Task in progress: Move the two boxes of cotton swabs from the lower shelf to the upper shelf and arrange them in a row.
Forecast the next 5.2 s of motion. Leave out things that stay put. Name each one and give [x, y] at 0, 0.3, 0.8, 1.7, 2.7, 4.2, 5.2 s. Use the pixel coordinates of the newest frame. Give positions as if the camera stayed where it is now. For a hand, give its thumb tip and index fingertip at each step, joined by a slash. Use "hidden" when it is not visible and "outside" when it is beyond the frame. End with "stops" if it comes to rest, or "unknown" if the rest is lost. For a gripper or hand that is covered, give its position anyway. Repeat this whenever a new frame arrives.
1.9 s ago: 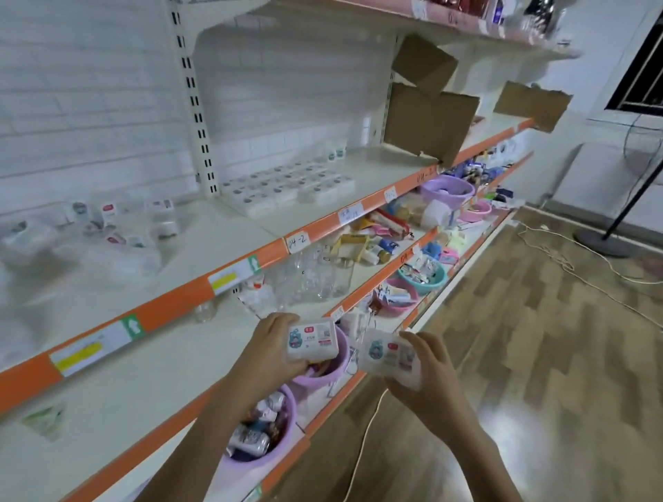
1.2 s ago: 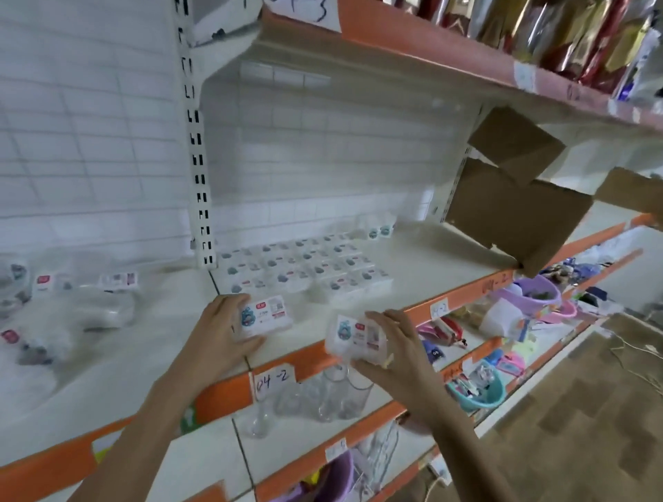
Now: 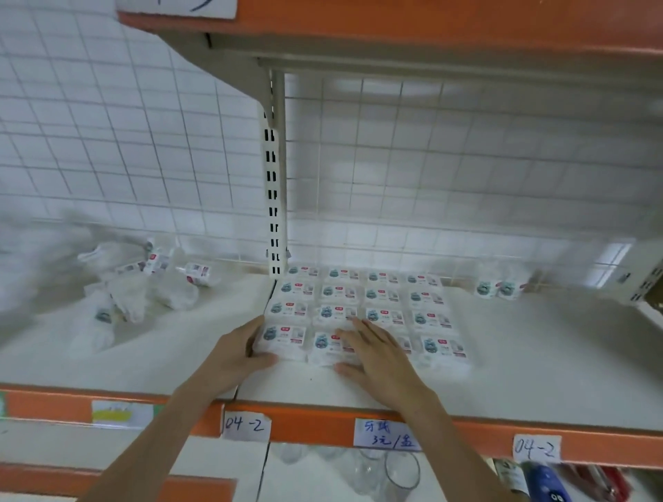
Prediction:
left hand: [279, 359]/[275, 327] [275, 353]/[272, 322] [277, 354]/[262, 301] outside outside outside outside
right hand: [334, 359]/[334, 324] [336, 357]/[335, 322] [323, 364]/[337, 326] outside outside outside outside

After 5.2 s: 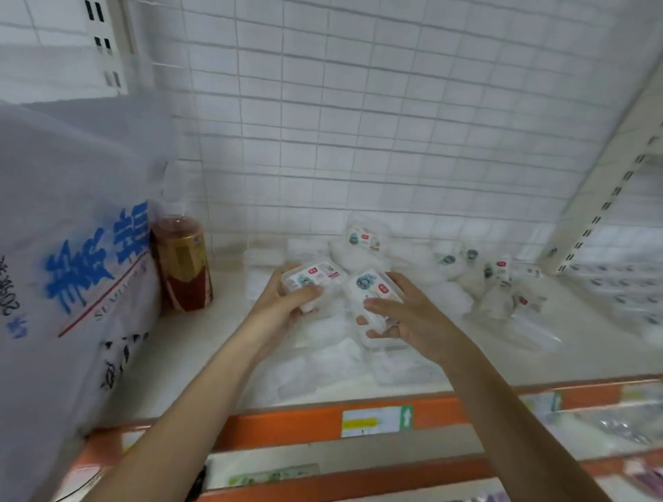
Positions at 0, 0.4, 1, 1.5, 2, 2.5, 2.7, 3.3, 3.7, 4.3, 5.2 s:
clear rectangular cotton swab box: [312, 281] [390, 299] outside outside outside outside outside outside hidden hidden hidden
clear rectangular cotton swab box: [375, 295] [476, 318] outside outside outside outside outside outside stops
left hand: [320, 289]/[310, 267] [411, 334]/[400, 285] outside outside outside outside outside outside outside outside outside/[348, 477]
right hand: [362, 303]/[363, 279] [481, 353]/[491, 308] outside outside outside outside outside outside outside outside [447, 397]/[423, 373]

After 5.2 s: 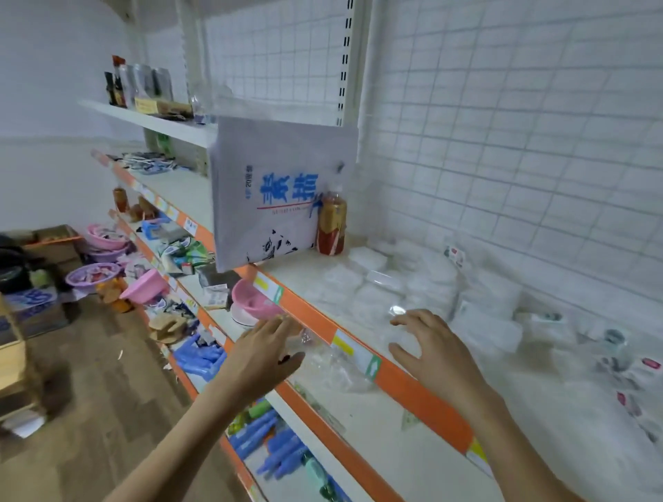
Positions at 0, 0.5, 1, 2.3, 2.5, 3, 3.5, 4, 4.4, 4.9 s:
clear rectangular cotton swab box: hidden [342, 271] [347, 276] [327, 270] [329, 272] [368, 274] outside outside outside outside
clear rectangular cotton swab box: hidden [368, 289] [366, 294] [355, 283] [355, 285] [409, 295] outside hidden hidden outside
left hand: [305, 356]/[300, 327] [334, 273]/[339, 253] [339, 283]/[352, 264] [323, 280]/[335, 258] [325, 279]/[335, 257] [350, 284]/[371, 254] outside outside outside outside
right hand: [389, 347]/[387, 324] [372, 287]/[368, 277] [364, 301]/[373, 289] [342, 285]/[365, 271] [347, 296]/[365, 272] [403, 312]/[421, 271] outside unknown

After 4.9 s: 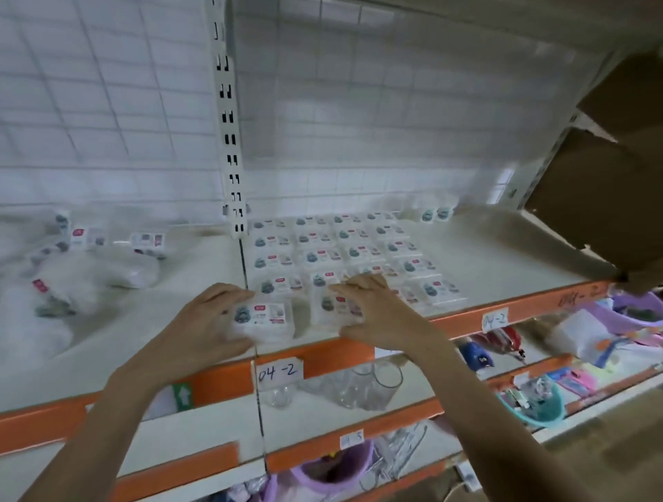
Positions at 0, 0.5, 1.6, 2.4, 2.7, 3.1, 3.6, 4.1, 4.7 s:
clear rectangular cotton swab box: [262, 319] [289, 322] stops
left hand: [258, 343]/[262, 291] [288, 345]/[282, 307] [289, 320]/[264, 284] [267, 273]/[256, 266] [255, 320]/[225, 303] outside unknown
right hand: [342, 328]/[330, 282] [369, 319]/[354, 307] [413, 273]/[406, 263] [420, 266]/[416, 256] [375, 277]/[374, 254] outside unknown

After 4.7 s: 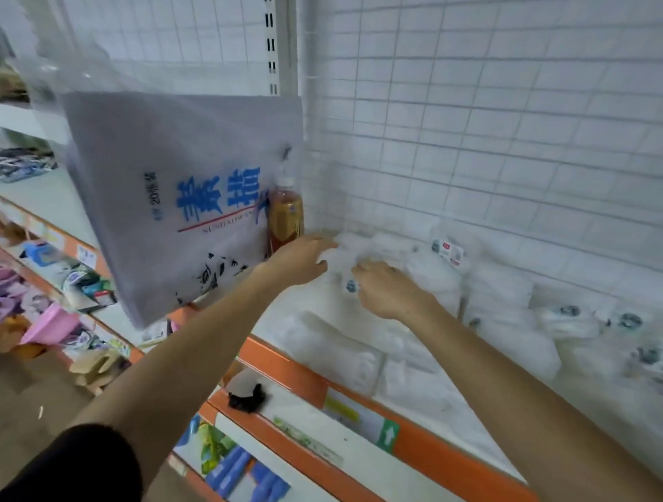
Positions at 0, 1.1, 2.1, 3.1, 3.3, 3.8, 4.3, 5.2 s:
clear rectangular cotton swab box: [338, 259] [303, 285] outside outside outside outside outside hidden
clear rectangular cotton swab box: [355, 287] [343, 300] outside hidden hidden outside outside outside
left hand: [327, 259]/[336, 238] [300, 290]/[310, 272] outside outside outside outside outside outside
right hand: [364, 283]/[359, 281] [331, 315]/[344, 277] outside unknown

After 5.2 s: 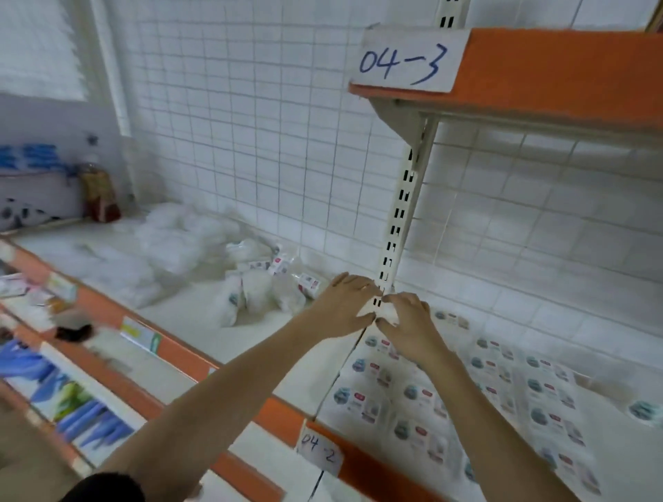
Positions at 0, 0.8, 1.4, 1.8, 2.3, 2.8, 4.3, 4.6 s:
round clear cotton swab tub: hidden hidden [245, 277] [259, 282] [232, 266] [220, 276] outside outside
round clear cotton swab tub: hidden [252, 283] [246, 275] [243, 277] [231, 274] [217, 281] hidden hidden
left hand: [376, 312]/[380, 292] [162, 297]/[171, 287] [248, 277]/[257, 268] [251, 290]/[262, 271] [221, 276]/[240, 257] [206, 267]/[236, 267] outside unknown
right hand: [378, 316]/[384, 294] [194, 305]/[192, 293] [239, 282]/[266, 261] [239, 277]/[266, 261] [232, 273]/[258, 261] [217, 281]/[243, 265] unknown

